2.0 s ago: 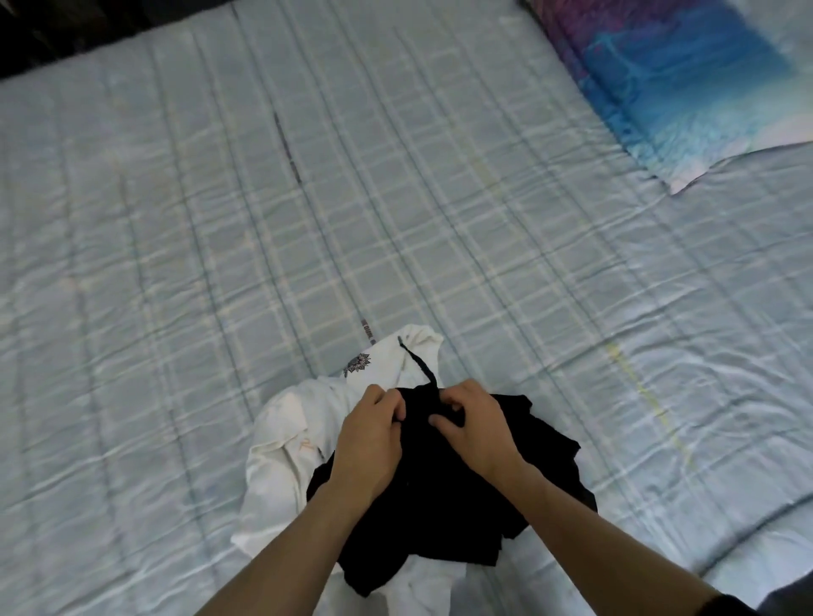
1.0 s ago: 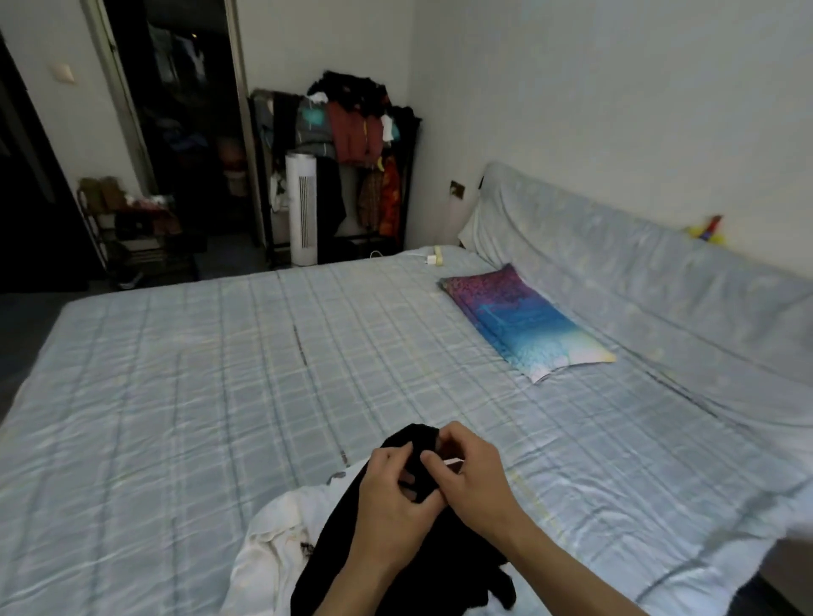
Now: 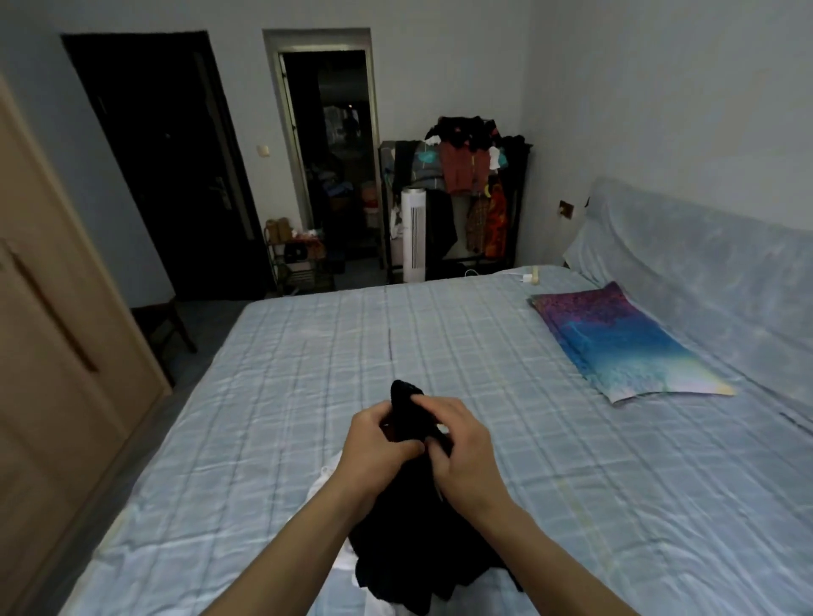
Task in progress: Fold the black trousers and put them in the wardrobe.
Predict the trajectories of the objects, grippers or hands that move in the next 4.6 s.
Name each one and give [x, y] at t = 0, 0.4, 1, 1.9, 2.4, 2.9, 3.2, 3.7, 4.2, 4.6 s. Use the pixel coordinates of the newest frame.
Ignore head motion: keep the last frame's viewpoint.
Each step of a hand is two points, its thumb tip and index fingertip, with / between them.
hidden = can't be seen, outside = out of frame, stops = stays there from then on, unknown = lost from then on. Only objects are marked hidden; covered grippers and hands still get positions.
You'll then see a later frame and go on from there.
black drawstring trousers: [417, 521] [372, 505] [263, 498] [260, 481] [259, 451] [255, 434] [250, 434] [262, 430] [260, 431] [249, 444]
left hand: [417, 450]/[425, 418] [282, 420]/[309, 392] [172, 388]/[176, 378] [98, 376]/[116, 367] [98, 326]/[126, 315] [85, 300]/[118, 277] [90, 299]/[113, 292] [111, 308]/[119, 301] [125, 333]/[131, 331] [103, 357]/[88, 363]
right hand: [436, 440]/[412, 395] [432, 393]/[414, 376] [394, 375]/[373, 364] [391, 320]/[368, 314] [344, 313]/[360, 324] [367, 272]/[336, 282] [353, 281]/[354, 284] [378, 257]/[376, 266] [399, 281]/[380, 260] [385, 301]/[358, 323]

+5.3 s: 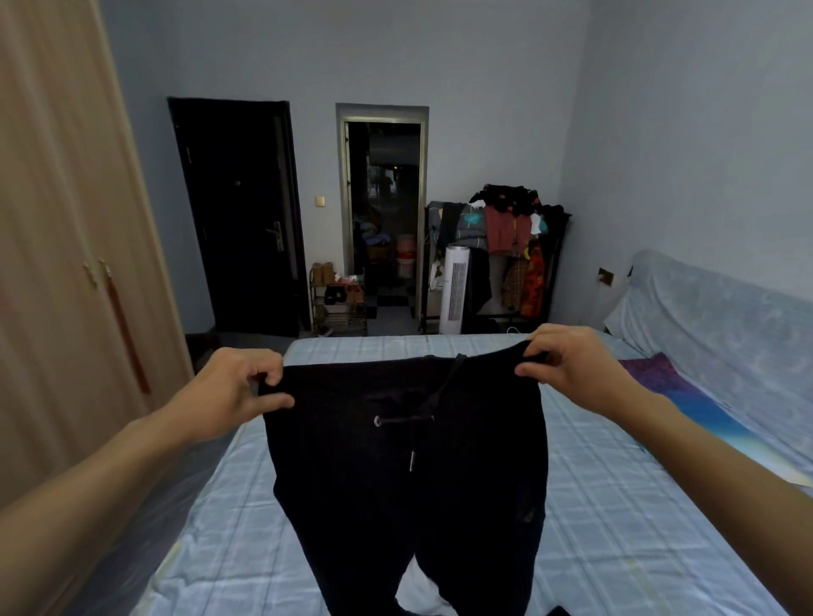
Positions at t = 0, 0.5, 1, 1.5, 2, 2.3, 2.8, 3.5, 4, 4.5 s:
black drawstring trousers: [410, 495] [345, 501] [342, 552] [390, 405] [309, 57] [326, 258] [287, 400] [279, 364] [321, 403] [334, 462]
left hand: [293, 405]/[263, 389] [242, 372]/[215, 371] [223, 442]/[206, 414] [190, 229]/[182, 211] outside outside [114, 155]/[89, 130] [224, 303]/[217, 296] [281, 354]/[278, 350] [319, 439]/[315, 429]
right hand: [515, 370]/[522, 365] [472, 420]/[495, 402] [498, 422]/[491, 419] [557, 212]/[556, 207] outside outside [465, 213]/[493, 213] [375, 300]/[372, 301] [383, 351]/[381, 351] [355, 437]/[363, 424]

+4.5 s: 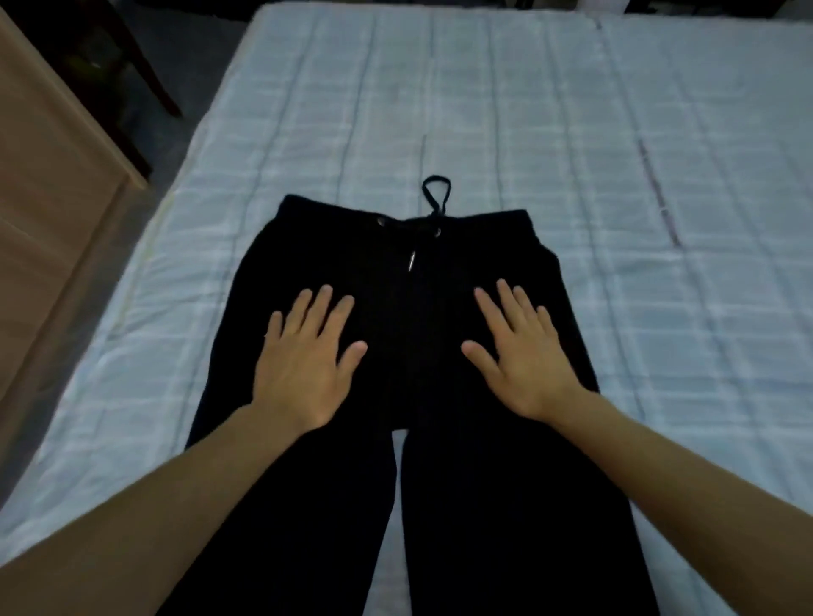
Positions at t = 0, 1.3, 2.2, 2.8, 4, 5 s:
black drawstring trousers: [406, 413] [344, 366] [312, 554] outside outside outside
left hand: [356, 340]/[340, 296] [365, 175]/[365, 167] [329, 452]/[318, 398] outside outside outside
right hand: [469, 341]/[485, 291] [325, 244]/[328, 187] [311, 483]/[316, 412] outside outside outside

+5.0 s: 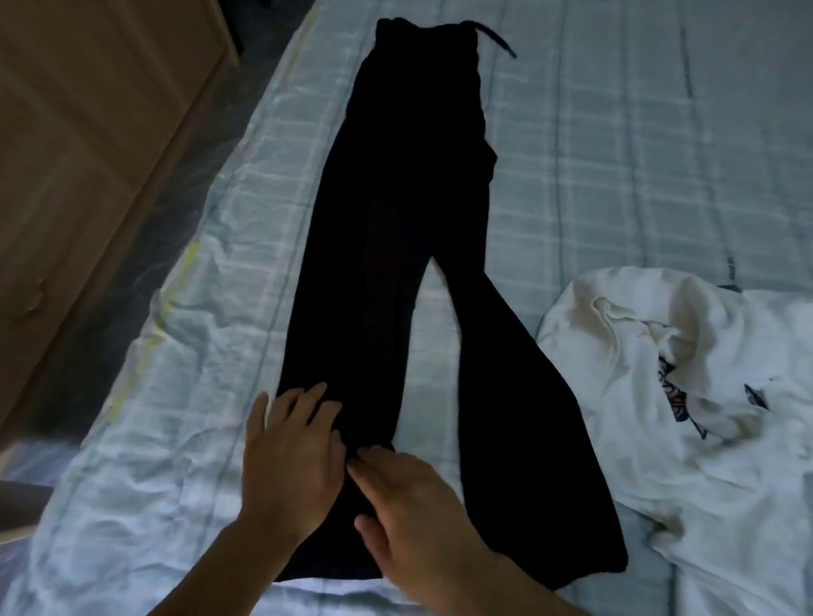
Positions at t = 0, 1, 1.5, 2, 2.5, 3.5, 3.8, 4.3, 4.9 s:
black drawstring trousers: [400, 286] [404, 303] [387, 308] [372, 312] [369, 313] [353, 525] [336, 561] [320, 475] [358, 243]
left hand: [334, 433]/[335, 414] [470, 404]/[460, 410] [364, 503]/[373, 482] [274, 502]/[269, 467] [274, 513]/[262, 471] outside outside outside [273, 80]/[281, 104]
right hand: [354, 528]/[350, 467] [467, 457]/[471, 441] [350, 574]/[331, 531] [288, 582]/[295, 541] [343, 519]/[391, 451] outside outside outside [338, 184]/[374, 117]

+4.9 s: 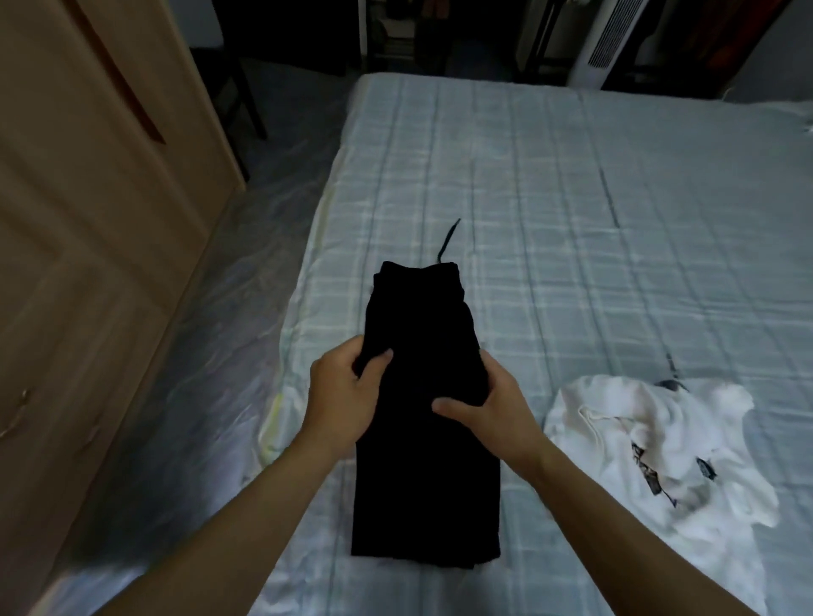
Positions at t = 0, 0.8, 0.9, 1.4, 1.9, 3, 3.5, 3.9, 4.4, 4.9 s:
black drawstring trousers: [423, 406] [424, 379] [424, 379] [424, 379] [424, 379] [424, 379] [430, 504] [424, 596] [433, 502] [431, 487]
left hand: [387, 345]/[390, 355] [417, 312]/[412, 291] [416, 316]/[409, 291] [417, 342]/[409, 316] [424, 414]/[419, 379] [359, 497]/[379, 488] outside outside [377, 438]/[374, 439] [422, 480]/[416, 440]
right hand: [432, 403]/[443, 357] [428, 315]/[428, 297] [424, 322]/[429, 297] [428, 342]/[434, 313] [432, 417]/[434, 383] [474, 472]/[452, 447] outside outside [470, 456]/[477, 448] [431, 493]/[435, 448]

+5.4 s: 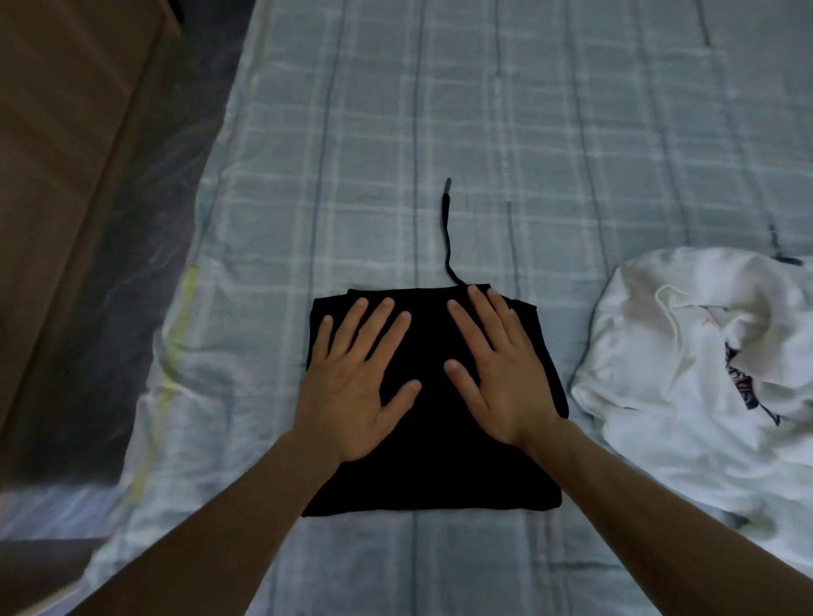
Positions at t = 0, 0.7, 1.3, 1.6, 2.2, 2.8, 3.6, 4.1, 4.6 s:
black drawstring trousers: [429, 400] [427, 399] [424, 409] [366, 563] hidden hidden hidden hidden hidden
left hand: [414, 377]/[401, 316] [413, 402]/[340, 321] [384, 414]/[340, 339] [306, 578]/[214, 478] unknown
right hand: [451, 356]/[459, 302] [444, 400]/[512, 323] [462, 408]/[494, 323] [420, 555]/[476, 435] unknown

